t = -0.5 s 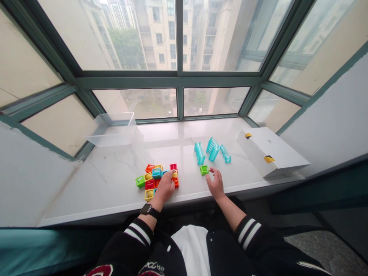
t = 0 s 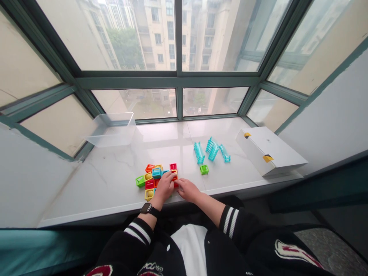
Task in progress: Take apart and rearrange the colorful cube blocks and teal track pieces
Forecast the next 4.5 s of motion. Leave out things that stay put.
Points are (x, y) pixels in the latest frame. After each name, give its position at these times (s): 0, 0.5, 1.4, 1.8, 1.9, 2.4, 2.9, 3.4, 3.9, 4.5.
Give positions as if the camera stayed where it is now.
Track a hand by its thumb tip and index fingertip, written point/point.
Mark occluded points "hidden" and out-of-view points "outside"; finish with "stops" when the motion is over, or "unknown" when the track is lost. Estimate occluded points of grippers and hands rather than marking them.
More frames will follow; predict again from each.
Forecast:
orange cube block: (175, 183) (186, 180) (188, 181) (205, 174) (215, 169) (220, 168) stops
left hand: (171, 181)/(178, 175) (176, 179)/(179, 175) (188, 188)/(187, 177) (181, 185)/(181, 173) (178, 182)/(179, 173) (176, 182)/(178, 175) (176, 182)/(178, 175) (175, 182)/(177, 173) (175, 182)/(176, 169) (175, 183)/(176, 169)
right hand: (178, 190)/(173, 184) (185, 184)/(190, 182) (185, 191)/(187, 175) (203, 179)/(205, 167) (213, 173)/(215, 165) (218, 170)/(221, 165) (216, 170)/(219, 165) (217, 170)/(222, 163) (197, 177)/(193, 173) (179, 180)/(176, 177)

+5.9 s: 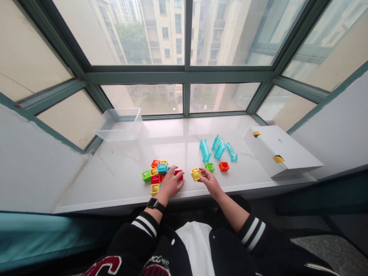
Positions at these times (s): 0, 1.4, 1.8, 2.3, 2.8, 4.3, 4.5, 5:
yellow cube block: (196, 174) (201, 179) (210, 179) (214, 179) stops
blue cube block: (162, 169) (162, 169) (162, 169) (162, 169) (162, 169) (159, 169) (159, 167) (192, 172)
left hand: (182, 179)/(184, 173) (199, 187)/(197, 175) (199, 187)/(199, 173) (174, 184)/(175, 179) (169, 185)/(169, 181) (158, 173)/(157, 167) (161, 170)/(158, 166) (192, 177)/(189, 168)
right hand: (199, 176)/(198, 169) (201, 184)/(201, 172) (208, 185)/(209, 171) (212, 185)/(214, 175) (211, 184)/(213, 175) (226, 177)/(227, 170) (222, 175)/(222, 168) (195, 178)/(197, 164)

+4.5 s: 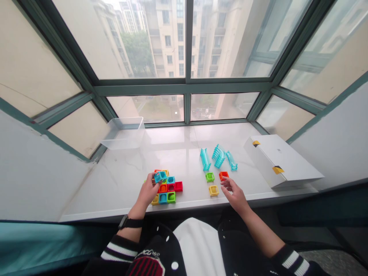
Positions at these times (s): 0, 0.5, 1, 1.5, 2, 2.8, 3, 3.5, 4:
blue cube block: (160, 177) (192, 184) (199, 185) (226, 178) (241, 176) (238, 174) stops
left hand: (163, 180)/(159, 175) (192, 189)/(189, 179) (198, 192)/(194, 182) (190, 188)/(188, 178) (181, 183)/(179, 178) (174, 182)/(172, 179) (173, 182)/(171, 179) (171, 189)/(169, 182) (171, 185)/(171, 177)
right hand: (222, 186)/(222, 179) (195, 191)/(197, 175) (197, 191)/(199, 175) (224, 183)/(227, 172) (238, 180)/(241, 172) (235, 178)/(238, 170) (235, 179)/(239, 169) (237, 176)/(245, 169) (191, 189)/(188, 177)

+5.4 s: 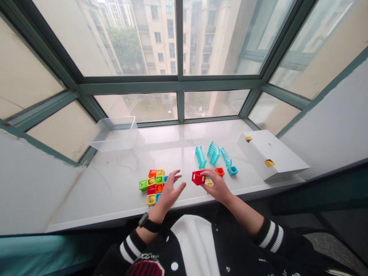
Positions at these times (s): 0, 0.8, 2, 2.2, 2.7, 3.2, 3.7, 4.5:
red cube block: (198, 178) (192, 181) (230, 179) (227, 182) (224, 185) stops
left hand: (183, 183)/(179, 171) (191, 189)/(188, 176) (163, 185)/(163, 180) (161, 188)/(161, 183) (164, 190)/(164, 185) (164, 191)/(164, 187) (164, 192)/(163, 188) (145, 194)/(147, 184)
right hand: (202, 183)/(200, 175) (194, 187)/(192, 171) (226, 183)/(229, 172) (224, 186)/(225, 176) (221, 188)/(222, 180) (221, 189)/(221, 180) (222, 189)/(221, 180) (226, 179)/(223, 174)

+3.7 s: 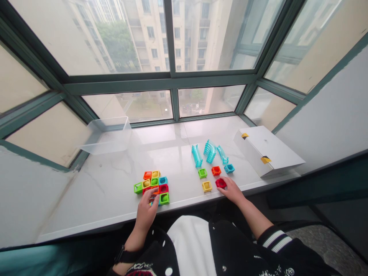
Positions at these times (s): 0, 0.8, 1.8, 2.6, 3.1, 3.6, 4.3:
green cube block: (139, 188) (139, 188) hidden (137, 185) (163, 180) (182, 191) (188, 190)
left hand: (159, 195)/(159, 190) (140, 197)/(142, 187) (139, 191)/(146, 183) (135, 191)/(146, 180) (160, 185)/(175, 175) (180, 193)/(194, 186) (189, 196)/(187, 182)
right hand: (219, 187)/(218, 178) (222, 178)/(220, 173) (213, 182)/(210, 179) (213, 183)/(210, 181) (209, 183)/(206, 180) (188, 192)/(183, 180) (191, 187)/(191, 184)

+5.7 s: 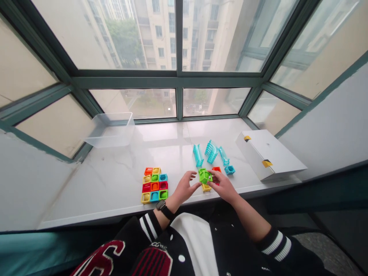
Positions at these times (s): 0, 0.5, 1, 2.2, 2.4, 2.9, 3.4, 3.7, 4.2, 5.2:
green cube block: (205, 176) (216, 171) (204, 170) stops
green cube block: (163, 195) (163, 195) (163, 195) (163, 195) (163, 195) (163, 195) (163, 195) (163, 195) (163, 195) (182, 183)
left hand: (200, 182)/(197, 175) (199, 177)/(196, 170) (200, 178)/(199, 171) (201, 177)/(200, 169) (201, 177)/(200, 169) (201, 177)/(200, 169) (192, 177)/(193, 170) (158, 181)/(160, 176) (162, 184)/(162, 180) (162, 184)/(163, 180)
right hand: (208, 182)/(206, 172) (219, 175)/(216, 167) (209, 173)/(204, 165) (208, 173)/(203, 165) (208, 173)/(203, 165) (208, 173)/(203, 165) (208, 173)/(203, 164) (206, 173)/(203, 162) (168, 205)/(162, 199) (183, 189)/(186, 185)

